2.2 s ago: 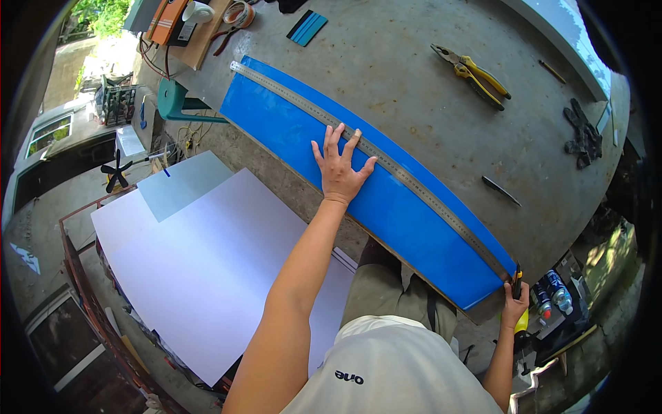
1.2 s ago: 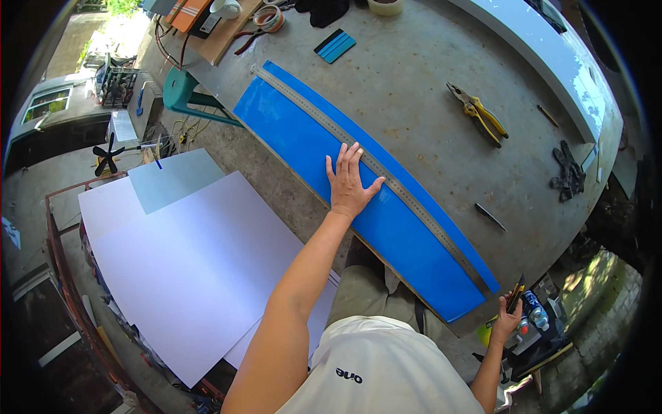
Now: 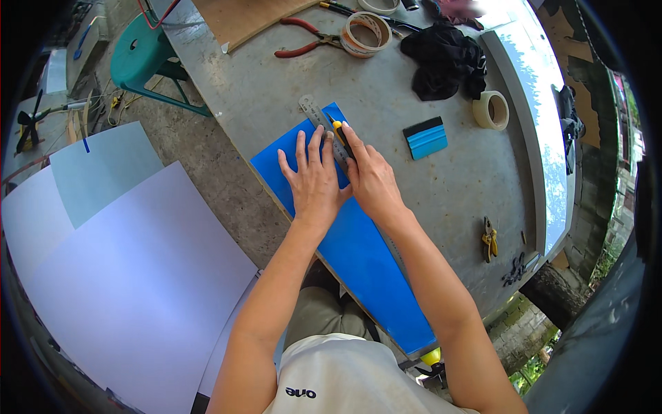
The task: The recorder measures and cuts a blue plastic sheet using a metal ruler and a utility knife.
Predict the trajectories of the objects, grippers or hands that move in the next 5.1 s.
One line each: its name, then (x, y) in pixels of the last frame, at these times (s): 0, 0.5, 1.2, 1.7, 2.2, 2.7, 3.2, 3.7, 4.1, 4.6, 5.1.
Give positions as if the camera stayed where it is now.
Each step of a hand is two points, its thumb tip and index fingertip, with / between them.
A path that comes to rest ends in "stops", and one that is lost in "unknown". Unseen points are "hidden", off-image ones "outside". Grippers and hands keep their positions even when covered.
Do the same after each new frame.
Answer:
yellow and black utility knife: (342, 138) (339, 135) (339, 135) (338, 134) (351, 153) (393, 229) (392, 226) (399, 247) (416, 282) (415, 280) (429, 310)
left hand: (346, 181)/(329, 136) (345, 183)/(330, 138) (341, 179)/(329, 137) (342, 180)/(330, 137) (351, 182)/(328, 133) (350, 175)/(322, 127) (375, 226)/(358, 195) (385, 246)/(369, 212) (384, 241)/(364, 214) (405, 283)/(396, 260) (405, 281)/(394, 261)
right hand: (351, 162)/(349, 125) (350, 163)/(346, 124) (350, 163)/(345, 125) (350, 164)/(342, 124) (364, 186)/(357, 146) (400, 254)/(397, 223) (400, 252)/(398, 222) (406, 268)/(405, 241) (422, 300)/(421, 280) (418, 295)/(420, 277) (432, 322)/(433, 308)

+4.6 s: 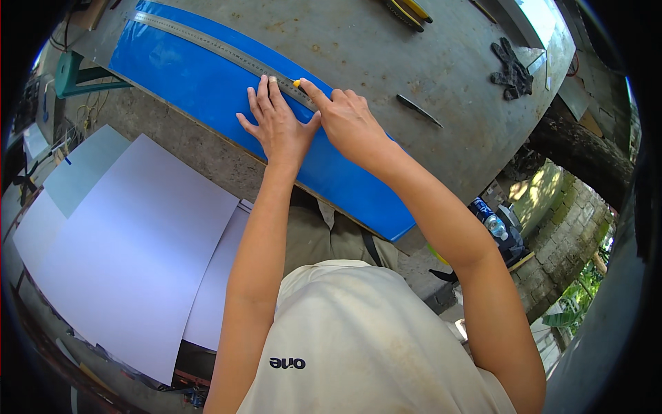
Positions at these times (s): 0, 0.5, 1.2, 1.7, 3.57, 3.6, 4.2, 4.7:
yellow and black utility knife: (304, 90) (375, 144) (373, 147) (424, 193) (434, 205) (434, 205) (433, 208) (430, 210)
long metal ruler: (287, 87) (287, 87) (287, 87) (287, 87) (282, 115) (283, 114) (288, 119) (284, 126)
left hand: (319, 114)/(270, 79) (315, 110)/(266, 80) (379, 207)/(388, 180) (371, 205)/(390, 177) (316, 130)/(313, 102) (313, 127)/(310, 99) stops
right hand: (331, 117)/(308, 83) (397, 170)/(378, 138) (387, 175)/(379, 140) (438, 214)/(428, 188) (429, 212)/(439, 205) (428, 212)/(438, 205) (427, 213)/(436, 207) (425, 214)/(434, 209)

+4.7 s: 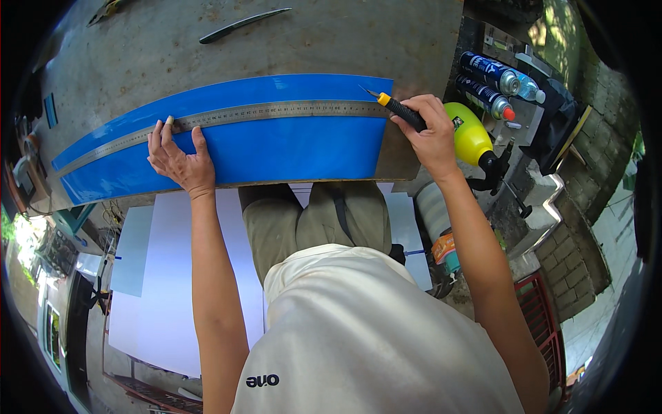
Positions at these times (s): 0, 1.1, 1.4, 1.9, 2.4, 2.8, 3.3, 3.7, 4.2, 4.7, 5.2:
yellow and black utility knife: (399, 110) (399, 114) (400, 114) (417, 114) (427, 107) (432, 106) (433, 106) (431, 108) (408, 115) (406, 117) (374, 93)
long metal ruler: (228, 115) (228, 120) (225, 119) (200, 119) (179, 113) (179, 112) (191, 104) (184, 114) (209, 122) (211, 122) (181, 116)
left hand: (199, 125)/(170, 116) (200, 127)/(170, 121) (203, 126)/(172, 120) (153, 138)/(124, 145) (150, 129)/(125, 129) (153, 127)/(127, 128) unknown
right hand: (396, 119)/(403, 106) (396, 122)/(402, 111) (397, 121)/(403, 110) (408, 120)/(418, 111) (417, 114)/(428, 107) (422, 114)/(433, 106) (422, 112)/(434, 105) (420, 116)/(431, 109) (399, 121)/(407, 110) (398, 123)/(408, 113) (365, 102)/(376, 94)

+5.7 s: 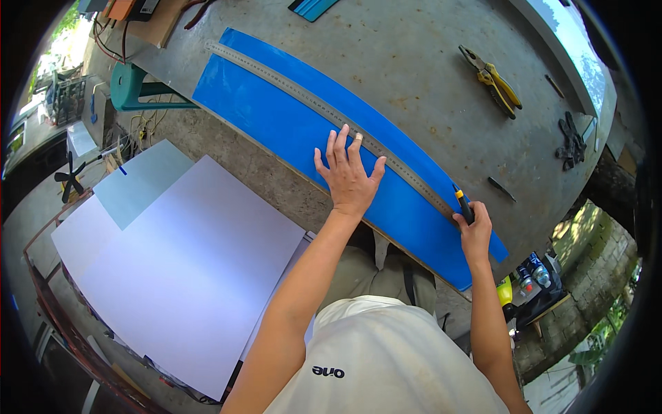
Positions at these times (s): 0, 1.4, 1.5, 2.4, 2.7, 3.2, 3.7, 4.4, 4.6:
yellow and black utility knife: (464, 206) (384, 115) (420, 149) (430, 188) (431, 187) (431, 180) (249, 48) (243, 49) (242, 48)
long metal ruler: (368, 142) (261, 78) (282, 85) (293, 90) (292, 91) (285, 88) (207, 74) stops
left hand: (383, 158)/(357, 137) (297, 97)/(255, 68) (297, 94)/(252, 68) (299, 96)/(259, 61) (302, 95)/(260, 62) (300, 95)/(250, 65) (289, 91)/(250, 64) stops
right hand: (456, 215)/(468, 210) (377, 128)/(388, 119) (410, 159)/(422, 151) (420, 197)/(434, 186) (421, 196)/(435, 185) (424, 190)/(434, 179) (267, 61)/(248, 34) (261, 62)/(243, 41) (260, 62)/(243, 41)

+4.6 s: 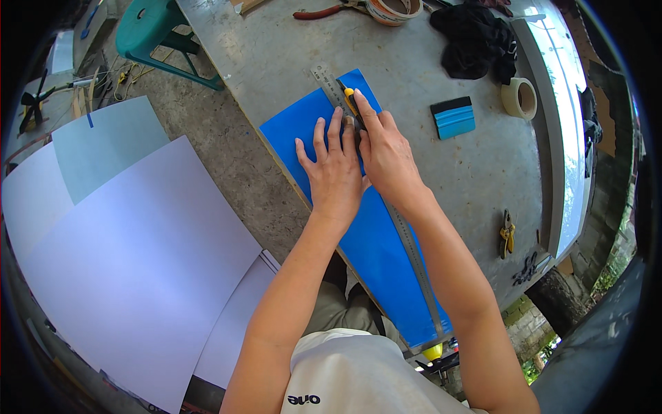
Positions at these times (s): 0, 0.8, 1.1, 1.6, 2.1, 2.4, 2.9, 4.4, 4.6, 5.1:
yellow and black utility knife: (354, 103) (357, 110) (378, 152) (413, 236) (411, 239) (412, 238) (427, 283) (437, 325) (437, 325) (440, 332)
left hand: (363, 172)/(350, 124) (365, 172)/(347, 121) (370, 171)/(344, 119) (367, 164)/(337, 110) (365, 169)/(336, 126) (406, 254)/(398, 221) (405, 249)/(391, 214) (416, 314)/(428, 305) (410, 327)/(426, 317) (407, 325)/(425, 314)
right hand: (366, 136)/(360, 95) (370, 145)/(363, 102) (391, 186)/(386, 143) (419, 264)/(418, 231) (418, 267)/(418, 236) (418, 265)/(419, 235) (431, 303)/(433, 281) (438, 336)/(441, 324) (437, 336)/(441, 325) (441, 344)/(444, 332)

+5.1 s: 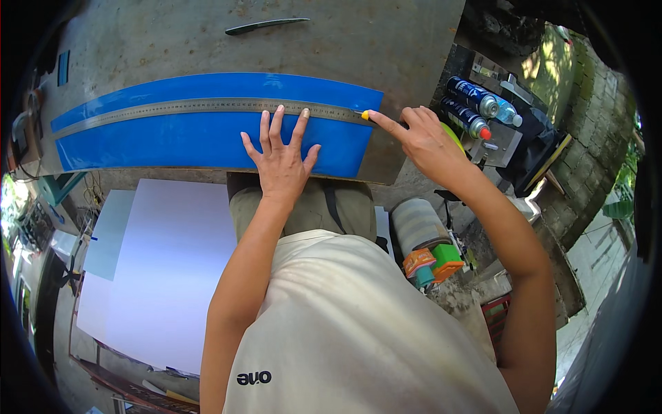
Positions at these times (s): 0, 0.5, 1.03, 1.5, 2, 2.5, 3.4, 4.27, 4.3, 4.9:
yellow and black utility knife: (373, 119) (388, 122) (416, 127) (386, 119) (389, 121) (387, 126) (388, 127) (397, 127) (396, 126) (402, 123)
long metal ruler: (205, 106) (205, 106) (205, 106) (217, 100) (223, 104) (223, 108) (222, 110) (214, 107) (211, 107) (216, 101)
left hand: (317, 147)/(307, 113) (314, 148)/(304, 113) (296, 140)/(281, 110) (189, 107)/(166, 91) (193, 109)/(165, 99) (193, 109)/(159, 104) stops
right hand: (412, 137)/(374, 113) (425, 142)/(387, 116) (415, 146)/(414, 118) (380, 129)/(390, 117) (380, 129)/(389, 118) (378, 135)/(387, 124) (379, 135)/(387, 126) (384, 135)/(394, 128) (385, 135)/(395, 128) (392, 132)/(402, 128)

